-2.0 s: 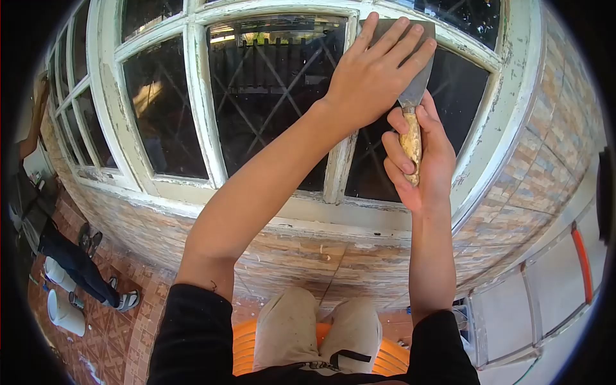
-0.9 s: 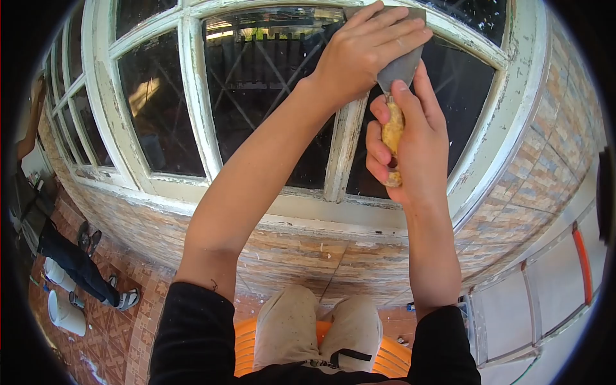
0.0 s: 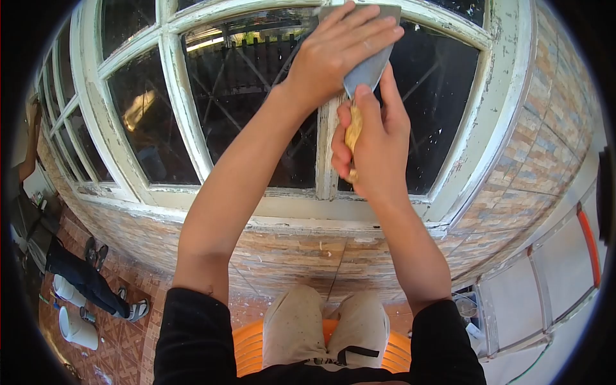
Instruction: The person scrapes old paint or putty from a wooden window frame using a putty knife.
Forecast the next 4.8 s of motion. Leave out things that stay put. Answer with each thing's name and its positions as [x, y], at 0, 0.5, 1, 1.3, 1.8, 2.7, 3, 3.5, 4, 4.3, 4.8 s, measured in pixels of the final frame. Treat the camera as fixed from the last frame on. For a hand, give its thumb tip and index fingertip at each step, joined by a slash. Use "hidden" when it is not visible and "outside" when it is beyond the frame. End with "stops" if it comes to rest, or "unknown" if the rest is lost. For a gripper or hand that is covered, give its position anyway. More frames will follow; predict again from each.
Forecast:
putty knife with wooden handle: [358, 83] [351, 80] [348, 62] [344, 81] [348, 103] [328, 74] [325, 73] [318, 86] [358, 246] [337, 305] [317, 279]
left hand: [375, 54]/[396, 30] [375, 46]/[397, 26] [375, 40]/[400, 20] [368, 48]/[390, 27] [375, 78]/[401, 58] [343, 105]/[365, 10] [320, 129]/[363, 8] [306, 138]/[357, 13] [351, 239]/[370, 219] [331, 303]/[336, 276] [313, 268]/[314, 241]
right hand: [362, 90]/[373, 64] [356, 85]/[362, 55] [352, 68]/[357, 40] [346, 87]/[356, 55] [350, 108]/[360, 76] [330, 79]/[341, 46] [329, 75]/[336, 47] [319, 79]/[334, 49] [354, 263]/[353, 235] [341, 318]/[340, 301] [315, 301]/[318, 276]

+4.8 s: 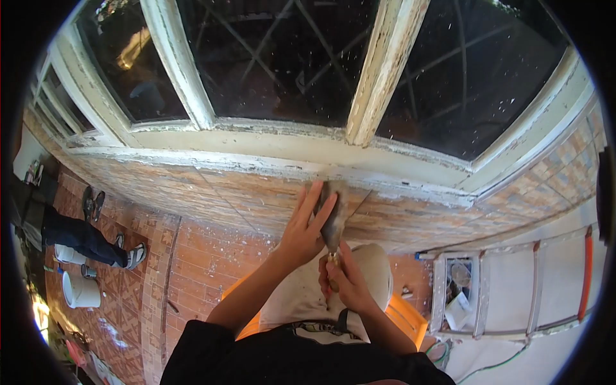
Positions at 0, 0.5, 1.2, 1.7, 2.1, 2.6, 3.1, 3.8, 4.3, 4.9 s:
putty knife with wooden handle: [332, 241] [358, 207] [348, 204] [349, 198] [346, 204] [348, 199] [350, 193] [353, 188] [358, 165] [358, 169]
left hand: [328, 225]/[335, 195] [357, 185]/[367, 163] [347, 172]/[358, 156] [346, 171]/[356, 152] [347, 169]/[358, 155] [346, 165]/[358, 151] [349, 157]/[361, 141] [357, 152]/[372, 131] [366, 126]/[375, 97] [367, 121]/[379, 95]
right hand: [328, 267]/[333, 235] [351, 225]/[358, 199] [340, 223]/[329, 212] [339, 215]/[327, 211] [337, 219]/[326, 212] [339, 214]/[326, 214] [339, 211]/[327, 211] [341, 205]/[328, 208] [348, 183]/[333, 180] [344, 185]/[332, 164]

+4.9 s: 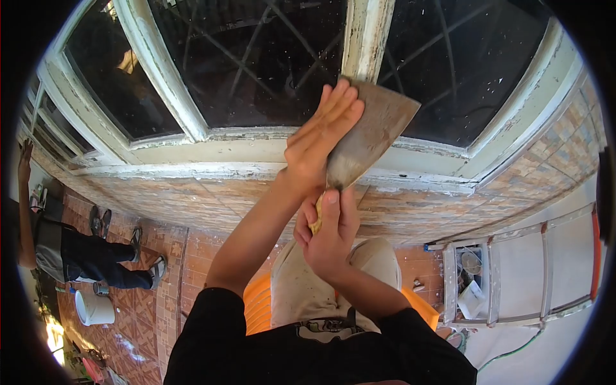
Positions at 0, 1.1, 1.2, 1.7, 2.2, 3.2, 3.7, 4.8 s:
putty knife with wooden handle: [346, 166] [350, 152] [355, 131] [339, 110] [342, 137] [345, 107] [349, 107] [332, 57]
left hand: [351, 118]/[359, 90] [358, 96]/[368, 65] [365, 80]/[376, 50] [348, 58]/[359, 29] [355, 86]/[362, 56] [352, 55]/[369, 25] [366, 55]/[370, 13] [355, 41]/outside
right hand: [334, 183]/[321, 164] [336, 176]/[333, 141] [342, 159]/[333, 128] [321, 146]/[332, 105] [327, 159]/[324, 125] [328, 146]/[337, 100] [341, 136]/[339, 94] [336, 69]/[333, 32]

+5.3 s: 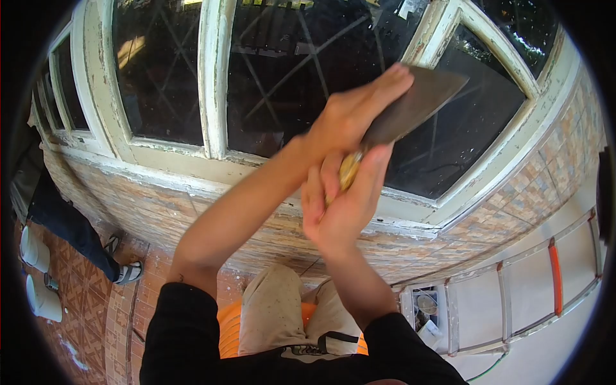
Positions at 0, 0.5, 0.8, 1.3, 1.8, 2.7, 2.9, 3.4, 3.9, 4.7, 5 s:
putty knife with wooden handle: [377, 133] [367, 160] [376, 142] [395, 147] [383, 151] [376, 122] [373, 129] [382, 102] [390, 95] [387, 93] [395, 94]
left hand: [390, 124]/[409, 79] [380, 136]/[394, 103] [389, 126]/[408, 90] [407, 135]/[427, 104] [392, 122]/[410, 91] [399, 116]/[414, 69] [401, 117]/[414, 72] [416, 103]/[427, 60] [417, 82]/[427, 44] [416, 87]/[430, 53] [427, 84]/[441, 48]
right hand: [391, 149]/[374, 116] [376, 173]/[363, 141] [384, 157]/[363, 131] [403, 166]/[375, 149] [373, 157]/[372, 123] [416, 133]/[345, 167] [397, 140]/[347, 136] [407, 108]/[352, 89] [420, 101]/[364, 84] [428, 110]/[356, 114] [437, 105]/[367, 112]

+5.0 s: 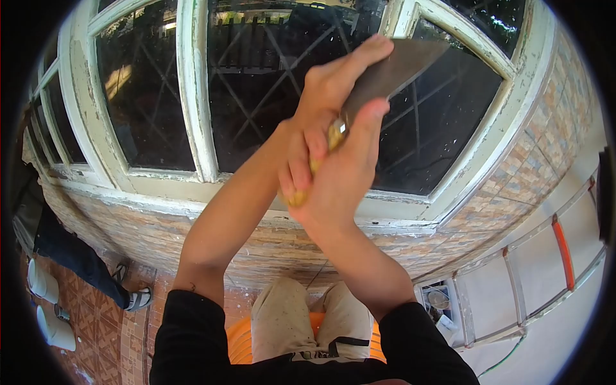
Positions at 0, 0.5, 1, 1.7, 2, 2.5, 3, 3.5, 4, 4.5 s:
putty knife with wooden handle: [356, 102] [368, 95] [366, 101] [365, 73] [366, 77] [364, 86] [394, 93] [378, 56] [377, 51] [385, 61]
left hand: [388, 86]/[395, 48] [390, 84]/[396, 39] [390, 81]/[394, 38] [392, 59]/[393, 19] [384, 57]/[395, 25] [389, 84]/[391, 42] [391, 73]/[403, 38] [380, 57]/[387, 20] [381, 46]/[390, 13] [388, 45]/[392, 13]
right hand: [399, 104]/[332, 123] [419, 96]/[357, 142] [403, 100]/[342, 134] [403, 68]/[342, 88] [405, 75]/[342, 99] [403, 85]/[338, 97] [435, 93]/[383, 140] [421, 45]/[363, 86] [417, 47]/[361, 93] [415, 51]/[361, 75]

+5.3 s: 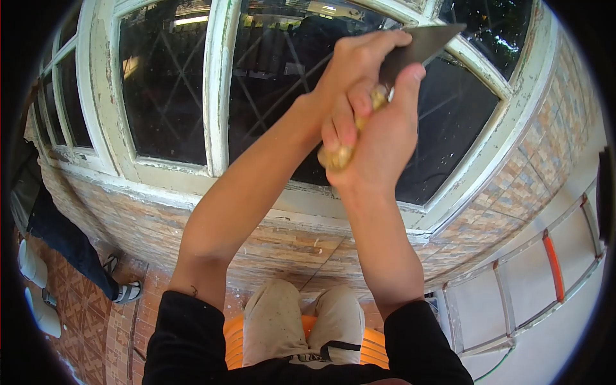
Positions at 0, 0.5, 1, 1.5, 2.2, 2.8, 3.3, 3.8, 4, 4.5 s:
putty knife with wooden handle: [391, 75] [395, 72] [388, 64] [343, 304] [303, 316] [289, 321] [285, 324] stops
left hand: [398, 67]/[406, 40] [404, 71]/[410, 43] [389, 61]/[399, 36] [303, 309]/[303, 297] [285, 289]/[283, 282] [277, 279]/[274, 278] [247, 246]/[271, 226] [266, 245]/[290, 229] [273, 252]/[287, 238] [281, 255]/[266, 227]
right hand: [435, 74]/[380, 102] [420, 79]/[379, 72] [419, 61]/[380, 56] [340, 311]/[336, 302] [303, 323]/[301, 329] [288, 326]/[287, 332] [283, 330]/[285, 334] stops

